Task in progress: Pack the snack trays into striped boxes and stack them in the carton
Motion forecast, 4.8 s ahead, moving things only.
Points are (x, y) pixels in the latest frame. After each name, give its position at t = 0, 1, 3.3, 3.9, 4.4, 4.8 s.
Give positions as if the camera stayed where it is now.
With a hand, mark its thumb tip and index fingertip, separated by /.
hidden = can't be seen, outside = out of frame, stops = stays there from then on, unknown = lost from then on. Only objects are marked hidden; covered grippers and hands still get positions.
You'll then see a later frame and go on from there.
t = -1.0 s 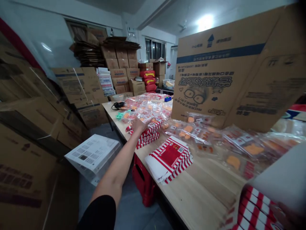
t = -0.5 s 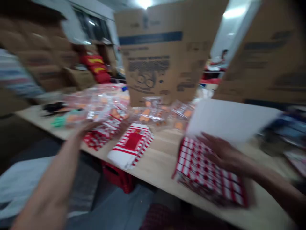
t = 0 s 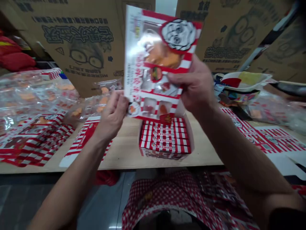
red striped snack box with window: (160, 65) (166, 96) hidden hidden hidden hidden
red striped snack box with window: (30, 128) (30, 128) (35, 92) (160, 90) (166, 97) (168, 101)
left hand: (131, 102)/(135, 102) (141, 130)/(148, 135) (37, 129)/(21, 124) (147, 124)/(155, 123) (175, 114)/(171, 114) (176, 119)/(171, 115)
right hand: (165, 78)/(169, 53) (173, 97)/(170, 87) unknown

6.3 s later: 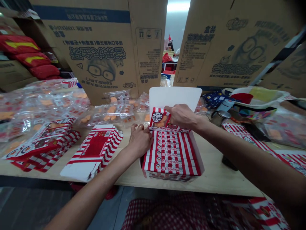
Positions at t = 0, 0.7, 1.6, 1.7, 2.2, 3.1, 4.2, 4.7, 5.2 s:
red striped snack box with window: (165, 122) (160, 126) (176, 117) (175, 118) (176, 117) (177, 125) (174, 124) (175, 124) (178, 124)
red striped carton with white-lined lid: (172, 155) (172, 155) (172, 155) (172, 155) (173, 153) (176, 156) (173, 149) stops
left hand: (153, 137)/(150, 141) (151, 135)/(155, 125) (160, 145)/(160, 141) (160, 144)/(160, 142) (171, 135)/(167, 131) (163, 140)/(160, 141) (163, 113)/(164, 118) (168, 119)/(168, 118) (167, 120)/(167, 122)
right hand: (172, 116)/(168, 113) (160, 126)/(149, 118) (170, 109)/(161, 99) (169, 109)/(160, 99) (171, 107)/(163, 97) (168, 117)/(156, 110) (188, 139)/(181, 122) (186, 143)/(180, 125) (209, 140)/(195, 129)

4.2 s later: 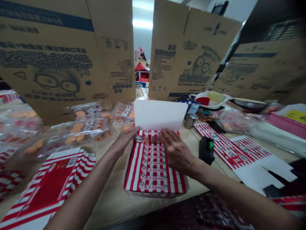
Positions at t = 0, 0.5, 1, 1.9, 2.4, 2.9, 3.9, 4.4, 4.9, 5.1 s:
red striped snack box with window: (154, 136) (155, 135) (158, 135) (160, 139) hidden hidden hidden hidden hidden hidden
red striped carton with white-lined lid: (155, 167) (154, 166) (153, 163) (156, 164) (158, 162) (158, 149) (159, 151) (154, 142) (152, 143) (158, 146)
left hand: (140, 127)/(143, 131) (147, 131)/(147, 129) (146, 132)/(146, 133) (152, 140)/(149, 139) (140, 147)/(140, 138) (145, 139)/(147, 133) (145, 139)/(144, 130) (150, 137)/(148, 128) (149, 159)/(153, 145) (155, 169)/(154, 148)
right hand: (169, 149)/(160, 133) (167, 153)/(159, 135) (187, 147)/(173, 138) (178, 149)/(180, 154) (180, 145)/(177, 136) (174, 133)/(167, 128) (172, 131)/(167, 127) unknown

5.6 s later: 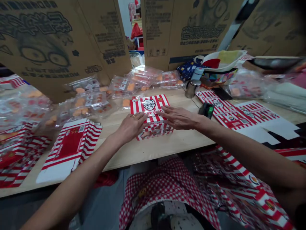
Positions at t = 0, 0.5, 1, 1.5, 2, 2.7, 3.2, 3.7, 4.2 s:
red striped carton with white-lined lid: (151, 116) (151, 115) (152, 114) (151, 114) (151, 113) (157, 109) stops
left hand: (146, 123)/(148, 116) (143, 128)/(150, 118) (148, 132)/(153, 119) (139, 129)/(145, 120) (139, 127)/(143, 119) (155, 125)/(162, 116) (161, 126)/(164, 121) stops
right hand: (164, 121)/(156, 114) (169, 121)/(156, 116) (172, 124)/(160, 114) (170, 123)/(160, 115) (170, 123)/(160, 115) (195, 121)/(192, 110) (209, 115)/(209, 115) (206, 120)/(206, 120) unknown

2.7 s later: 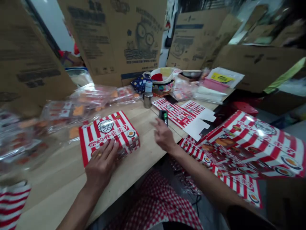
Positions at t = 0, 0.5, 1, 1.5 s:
left hand: (115, 153)/(119, 142) (122, 151)/(124, 146) stops
right hand: (156, 133)/(150, 123) (166, 123)/(166, 122) (165, 127)/(165, 127) unknown

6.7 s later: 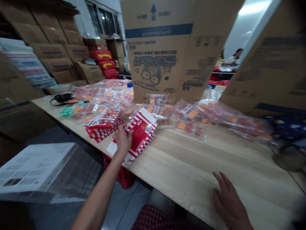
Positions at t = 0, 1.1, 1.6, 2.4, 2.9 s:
flat red striped box blank: (135, 133) (200, 164) (242, 191) (228, 167) (215, 199)
left hand: (133, 131)/(127, 126) (188, 150)/(182, 155) (216, 170)/(213, 178) (205, 176)/(201, 178) (196, 161)/(188, 148)
right hand: (217, 188)/(213, 174) outside (281, 181)/(248, 173) (250, 147)/(232, 151) (225, 175)/(223, 162)

